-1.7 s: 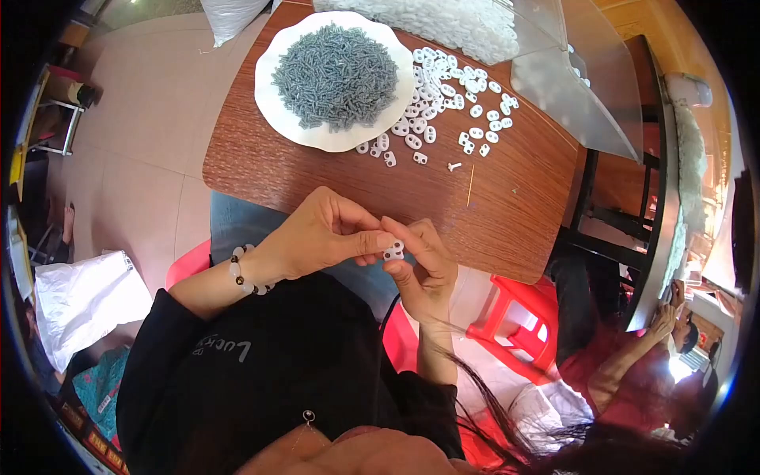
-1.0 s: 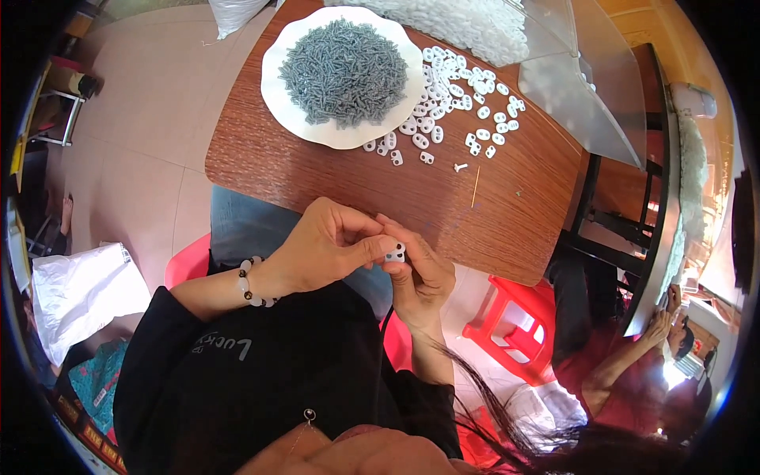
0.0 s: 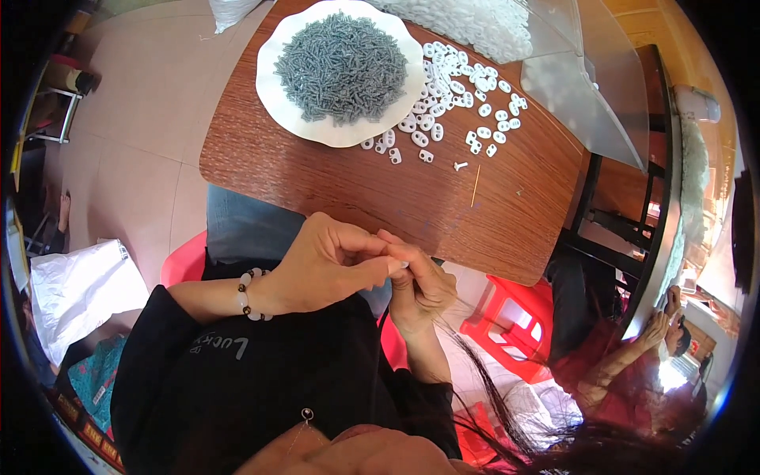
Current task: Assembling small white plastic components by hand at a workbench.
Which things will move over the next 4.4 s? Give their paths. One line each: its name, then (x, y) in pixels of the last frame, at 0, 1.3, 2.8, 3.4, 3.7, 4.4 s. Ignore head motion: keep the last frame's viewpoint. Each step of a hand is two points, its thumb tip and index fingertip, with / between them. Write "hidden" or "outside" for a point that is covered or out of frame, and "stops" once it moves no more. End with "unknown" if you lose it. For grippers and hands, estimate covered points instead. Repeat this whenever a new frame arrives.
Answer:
white two-hole plastic cord lock: (403, 265) (425, 241) (437, 236) hidden hidden hidden
left hand: (393, 260)/(400, 263) (418, 238)/(414, 253) (428, 229)/(429, 239) (382, 195)/(384, 209) (386, 203)/(388, 214) (390, 205)/(394, 207)
right hand: (386, 274)/(391, 241) (422, 264)/(423, 204) (426, 253)/(425, 214) (628, 120)/(637, 121) (520, 141)/(522, 135) (432, 147)/(433, 136)

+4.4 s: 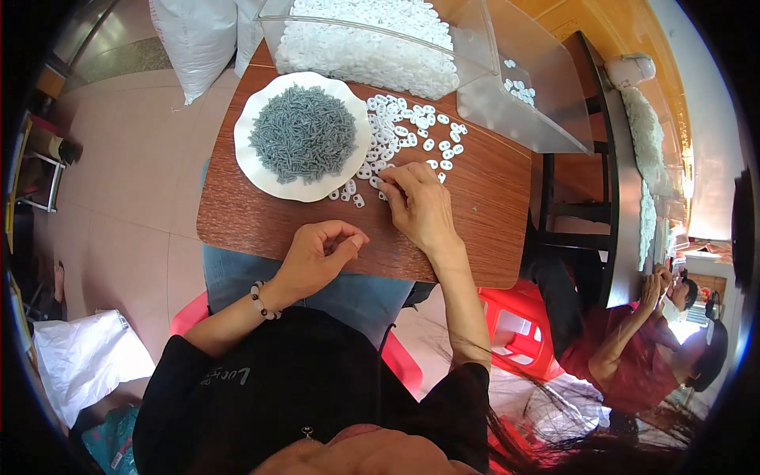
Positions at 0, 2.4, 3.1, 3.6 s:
left hand: (361, 242)/(366, 243) (234, 121)/(239, 116) (311, 186)/(314, 195) (311, 199)/(313, 212)
right hand: (388, 187)/(387, 177) (373, 202)/(373, 202) (353, 233)/(366, 233) (340, 241)/(356, 236)

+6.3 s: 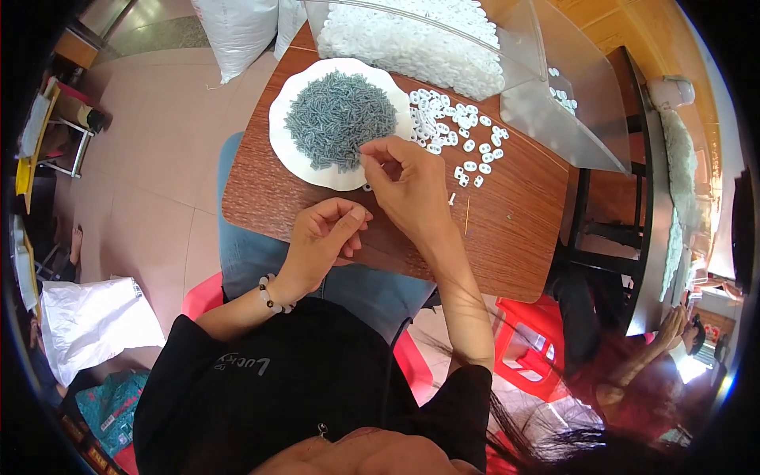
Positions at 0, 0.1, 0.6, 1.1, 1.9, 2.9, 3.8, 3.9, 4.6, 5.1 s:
white plastic cord lock insert: hidden hidden (403, 233) (405, 249) (396, 250) (398, 255) (402, 249) stops
left hand: (359, 213)/(367, 220) (361, 214)/(369, 221) (379, 227)/(382, 236) (391, 247)/(391, 253) (386, 248)/(384, 250) (390, 254)/(384, 257) (378, 243)/(385, 251) (377, 244)/(388, 250) (385, 245)/(388, 251) (377, 235)/(391, 248)
right hand: (370, 161)/(370, 151) (369, 158)/(371, 148) (406, 237)/(406, 226) (412, 254)/(410, 244) (400, 255)/(401, 247) (405, 257)/(404, 251) (409, 253)/(408, 246) stops

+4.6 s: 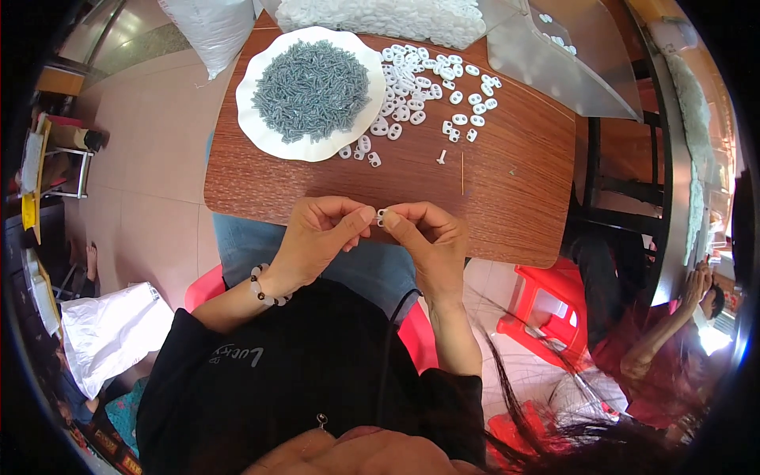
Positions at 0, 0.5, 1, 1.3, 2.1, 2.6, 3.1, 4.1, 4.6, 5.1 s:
white plastic cord lock insert: (382, 217) (385, 214) (440, 216) (450, 209) (440, 209) (470, 212) (473, 217) (471, 219) (470, 221) (460, 221)
small gray spring: (376, 217) (377, 214) (431, 212) (442, 205) (455, 207) (462, 208) (466, 212) (464, 216) (463, 218) (453, 217)
left hand: (367, 213)/(373, 220) (356, 204)/(375, 216) (399, 170)/(403, 160) (428, 196)/(429, 195) (429, 207)/(429, 210) (466, 378)/(477, 368) (475, 448)/(477, 426) (389, 135)/(398, 130) (384, 131)/(402, 121) (379, 132)/(400, 125)
right hand: (389, 218)/(388, 213) (393, 216)/(392, 211) (445, 218)/(444, 214) (458, 212)/(457, 206) (447, 213)/(444, 207) (476, 213)/(475, 207) (480, 219)/(478, 211) unknown

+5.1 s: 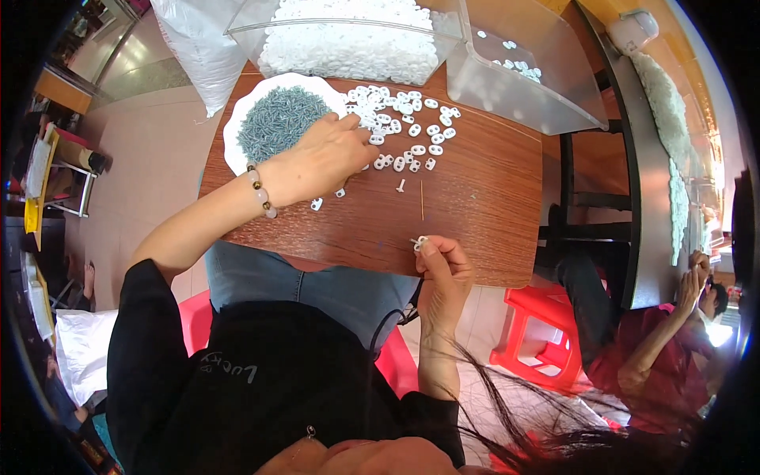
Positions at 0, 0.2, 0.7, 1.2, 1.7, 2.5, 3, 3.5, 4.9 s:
white plastic cord lock insert: (420, 243) (422, 243) (420, 240) (386, 243) (375, 248) (367, 253) (375, 249) (371, 250) (367, 245)
small gray spring: (413, 240) (415, 241) (412, 237) (378, 240) (369, 247) (361, 252) (367, 247) (363, 246) (361, 243)
white oval cord lock shell: hidden (379, 139) (372, 189) (357, 229) (365, 248) (367, 237) (352, 232) stops
left hand: (347, 166)/(365, 159) (353, 162)/(366, 155) (373, 203)/(379, 186) (347, 225)/(352, 226) (356, 244)/(364, 238) (360, 245)/(371, 235) (340, 230)/(353, 226) (337, 230)/(352, 233) (346, 236)/(351, 229)
right hand: (428, 244)/(425, 240) (430, 244)/(427, 240) (427, 241)/(425, 237) (393, 243)/(391, 239) (385, 249)/(379, 246) (376, 251)/(370, 251) (381, 250)/(382, 250) (377, 252)/(380, 251) (373, 249)/(377, 249)

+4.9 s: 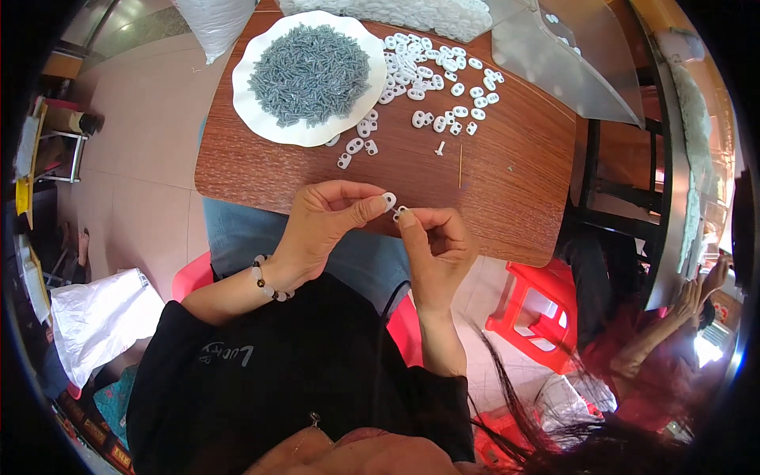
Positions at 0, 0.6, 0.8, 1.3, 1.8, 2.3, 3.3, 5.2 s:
white plastic cord lock insert: (400, 214) (399, 215) (397, 215) (396, 224) (399, 238) (395, 239) (390, 221) (390, 231)
white oval cord lock shell: (388, 201) (388, 202) (386, 202) (394, 213) (397, 227) (396, 230) (387, 216) (385, 222)
left hand: (380, 203)/(383, 194) (378, 204)/(382, 195) (379, 206)/(383, 195) (381, 215)/(385, 208) (384, 227)/(390, 220) (380, 224)/(390, 229) (370, 208)/(386, 221) (374, 220)/(386, 225)
right hand: (407, 218)/(411, 219) (404, 220)/(411, 221) (403, 219)/(409, 222) (397, 229)/(407, 204) (394, 250)/(386, 200) (393, 249)/(387, 212) (396, 228)/(401, 218) (394, 229)/(391, 203)

